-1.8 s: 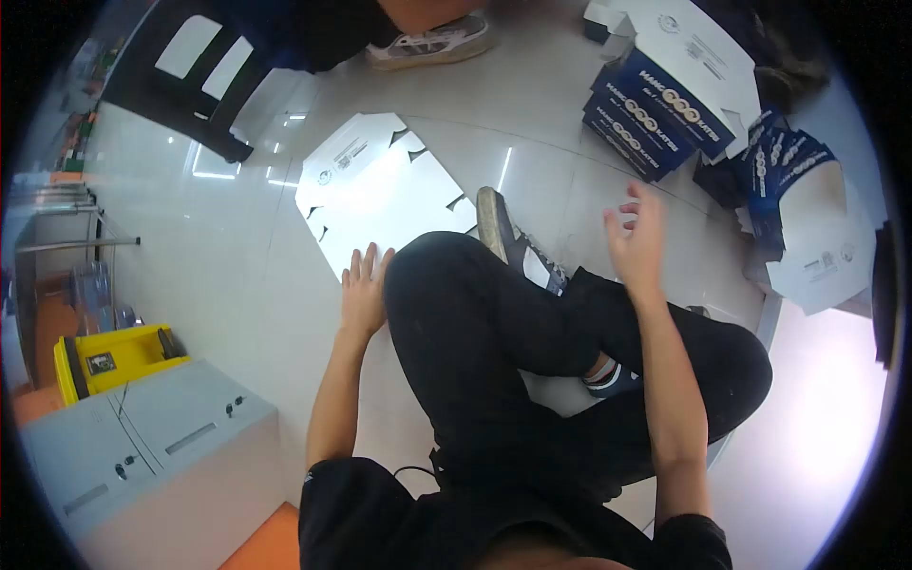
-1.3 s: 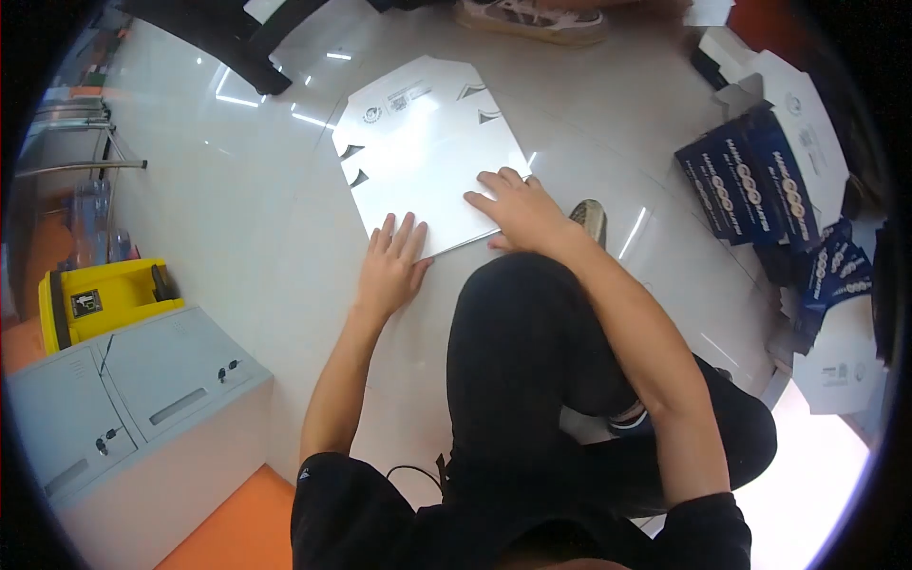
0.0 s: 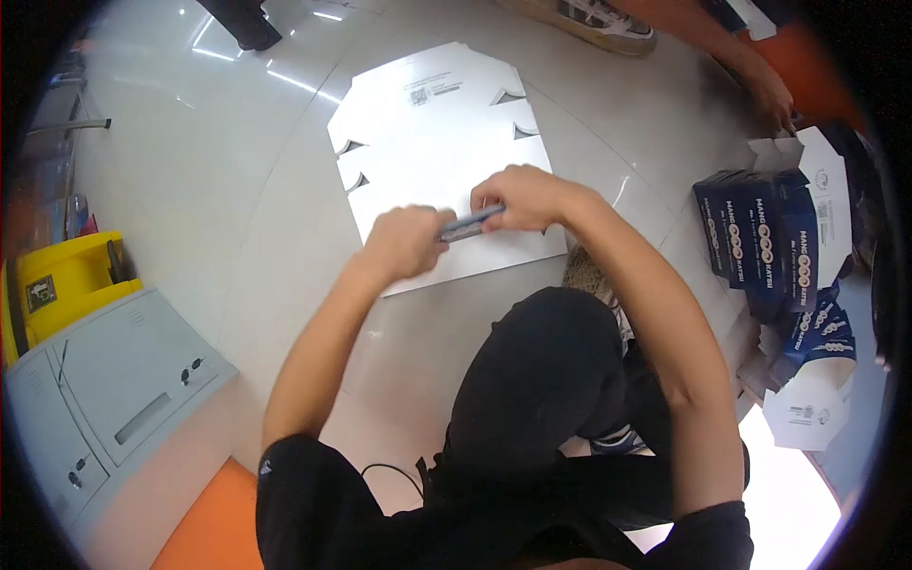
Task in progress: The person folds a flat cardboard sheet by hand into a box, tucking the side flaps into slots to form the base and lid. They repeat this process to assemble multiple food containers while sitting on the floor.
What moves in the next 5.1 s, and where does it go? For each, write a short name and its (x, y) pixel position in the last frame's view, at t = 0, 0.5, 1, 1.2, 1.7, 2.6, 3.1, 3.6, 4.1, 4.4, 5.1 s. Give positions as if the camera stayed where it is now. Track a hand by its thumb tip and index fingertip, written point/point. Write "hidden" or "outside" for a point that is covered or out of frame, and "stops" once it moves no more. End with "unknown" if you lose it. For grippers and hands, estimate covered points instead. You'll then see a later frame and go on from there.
blue and orange cardboard food box: (449, 178) (438, 179) (445, 195) (446, 204) (443, 212) (453, 172) (445, 174) (446, 168) (443, 167) (435, 163) (433, 172)
left hand: (438, 242)/(443, 227) (426, 274)/(456, 243) (427, 267)/(456, 234) (425, 271)/(453, 236) (427, 269)/(448, 235) (442, 269)/(409, 233) (393, 254)/(362, 240) (416, 225)/(406, 214) (427, 232)/(392, 201) (432, 225)/(399, 198) (364, 245)/(343, 244)
right hand: (487, 226)/(482, 210) (422, 105)/(403, 69) (420, 109)/(404, 92) (424, 154)/(406, 140) (443, 177)/(402, 178) (522, 141)/(527, 99) (543, 200)/(561, 177) (523, 194)/(535, 164) (526, 202)/(542, 179) (511, 189)/(513, 173) (518, 187)/(536, 175)

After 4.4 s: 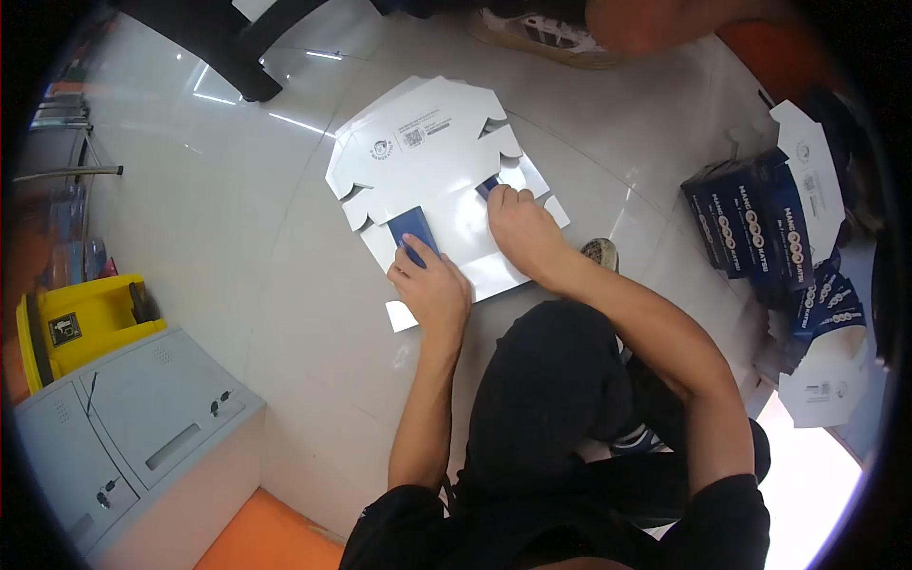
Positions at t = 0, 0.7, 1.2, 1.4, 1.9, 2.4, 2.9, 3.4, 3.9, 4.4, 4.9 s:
blue and orange cardboard food box: (439, 197) (429, 217) (384, 225) (456, 289) (597, 359) (655, 398) (746, 436) (786, 469) (772, 496) (764, 524) (740, 527)
left hand: (441, 254)/(409, 232) (381, 276)/(362, 277) (328, 296)/(325, 296) (366, 375)/(347, 355) (529, 466)/(523, 451) (564, 473)/(589, 487) (718, 456)/(722, 421) (762, 507)/(785, 464) (753, 531)/(780, 491) (725, 494)/(746, 466) (733, 496)/(746, 466)
right hand: (509, 214)/(509, 199) (514, 211)/(530, 198) (535, 175)/(557, 187) (671, 305)/(693, 284) (624, 429)/(646, 387) (646, 474)/(652, 455) (776, 462)/(757, 412) (748, 503)/(772, 514) (735, 508)/(755, 521) (750, 567)/outside (750, 534)/(766, 538)

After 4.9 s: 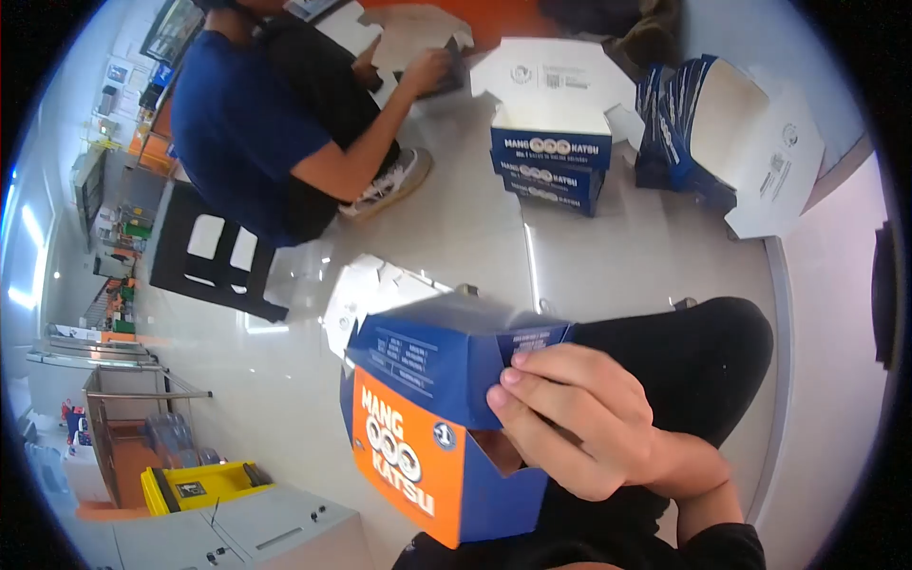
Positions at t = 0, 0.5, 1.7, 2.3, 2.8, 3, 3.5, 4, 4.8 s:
blue and orange cardboard food box: (442, 392) (451, 394) (588, 246) (564, 315) (564, 335) (578, 328) (580, 330) (556, 328) (591, 330)
left hand: (521, 381)/(491, 346) (508, 371)/(472, 339) (515, 339)/(457, 315) (504, 391)/(528, 340) (524, 405)/(525, 358) (541, 410)/(526, 353) (551, 405)/(525, 353) (535, 385)/(521, 366) (533, 370)/(519, 350)
right hand: (510, 402)/(507, 393) (523, 408)/(518, 378) (672, 270)/(672, 248) (541, 316)/(536, 298) (530, 368)/(526, 347) (541, 376)/(541, 349) (544, 375)/(545, 351) (544, 359)/(546, 342) (573, 374)/(569, 368)

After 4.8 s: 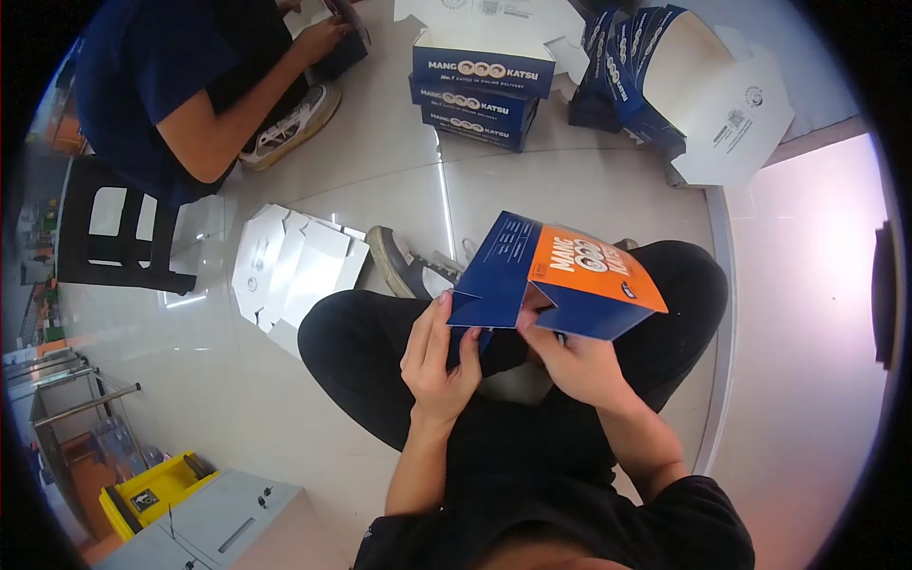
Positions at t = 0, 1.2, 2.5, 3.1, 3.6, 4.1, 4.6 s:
blue and orange cardboard food box: (534, 274) (480, 302) (504, 311) (498, 303) (529, 345) (558, 80) outside
left hand: (466, 321)/(449, 299) (383, 317)/(369, 283) (470, 449)/(366, 307) (477, 460)/(387, 299) (426, 342)/(441, 320) (291, 362)/(297, 327) (333, 327)/(329, 313)
right hand: (518, 326)/(512, 318) (531, 352)/(573, 296) (620, 282)/(574, 257) (647, 287)/(578, 252) (593, 301)/(561, 249) (651, 77)/(617, 67) (588, 96)/(598, 85)

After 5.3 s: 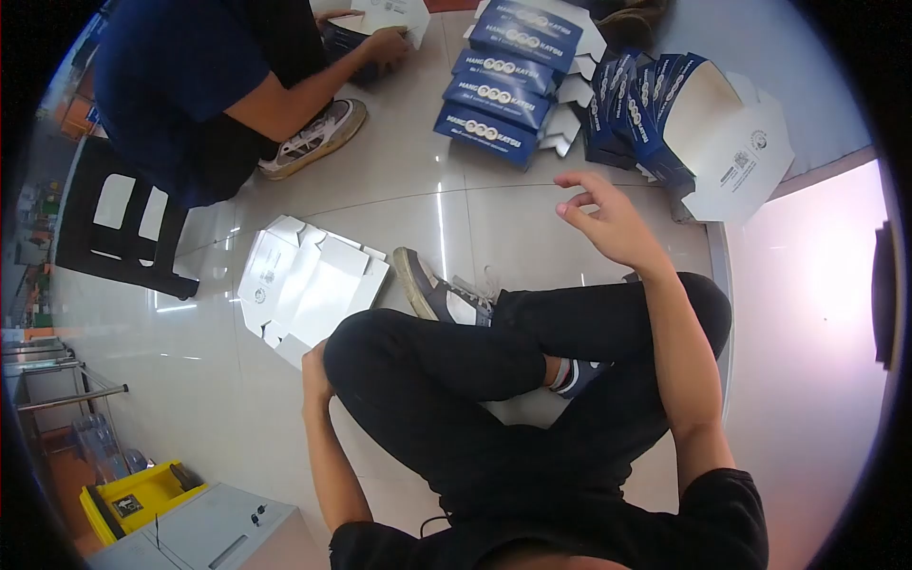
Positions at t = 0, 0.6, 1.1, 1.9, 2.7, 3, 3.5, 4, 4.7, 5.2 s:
blue and orange cardboard food box: (311, 285) (292, 291) (381, 342) (398, 329) (395, 327) (394, 325) (401, 329) (414, 338) (403, 325) (426, 363)
left hand: (346, 355)/(342, 342) (293, 344)/(288, 331) (419, 464)/(423, 453) (402, 416)/(353, 396) (405, 414)/(348, 398) (407, 409)/(355, 394) (399, 409)/(343, 399) (449, 424)/(377, 411) (434, 368)/(417, 350) (438, 400)/(428, 359)
right hand: (561, 205)/(559, 181) (541, 237)/(536, 213) (477, 340)/(467, 293) (496, 335)/(461, 359) (479, 386)/(477, 409) (454, 398)/(464, 399) (476, 415)/(491, 409) (473, 412)/(507, 406) (570, 372)/(517, 346) (531, 438)/(516, 424)

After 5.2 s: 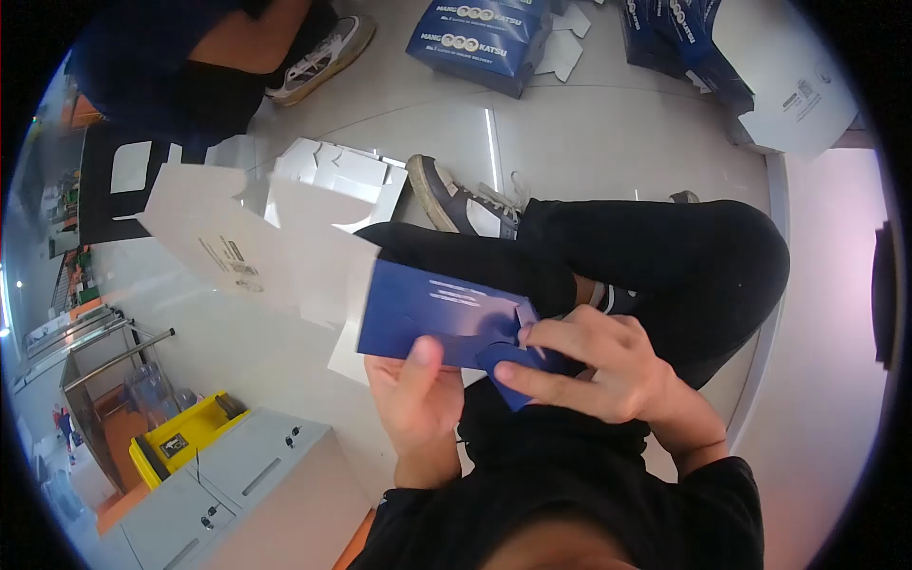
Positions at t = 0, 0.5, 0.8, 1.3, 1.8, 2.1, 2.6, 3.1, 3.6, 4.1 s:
blue and orange cardboard food box: (370, 292) (409, 345) (404, 331) (201, 289) (334, 300) (339, 321) (386, 272) (398, 269) (560, 134) (545, 183)
left hand: (409, 333)/(407, 281) (409, 380)/(433, 321) (491, 358)/(469, 317) (500, 280)/(478, 229) (469, 257)/(456, 219) (487, 269)/(469, 236) (494, 263)/(480, 230) (418, 299)/(454, 207) (513, 256)/(488, 189) (440, 233)/(422, 181)
right hand: (533, 382)/(509, 366) (502, 390)/(486, 369) (516, 371)/(506, 351) (420, 374)/(438, 355) (443, 330)/(415, 289) (440, 350)/(422, 309) (454, 288)/(446, 277) (485, 299)/(475, 255) (652, 167)/(681, 129) (595, 249)/(602, 236)

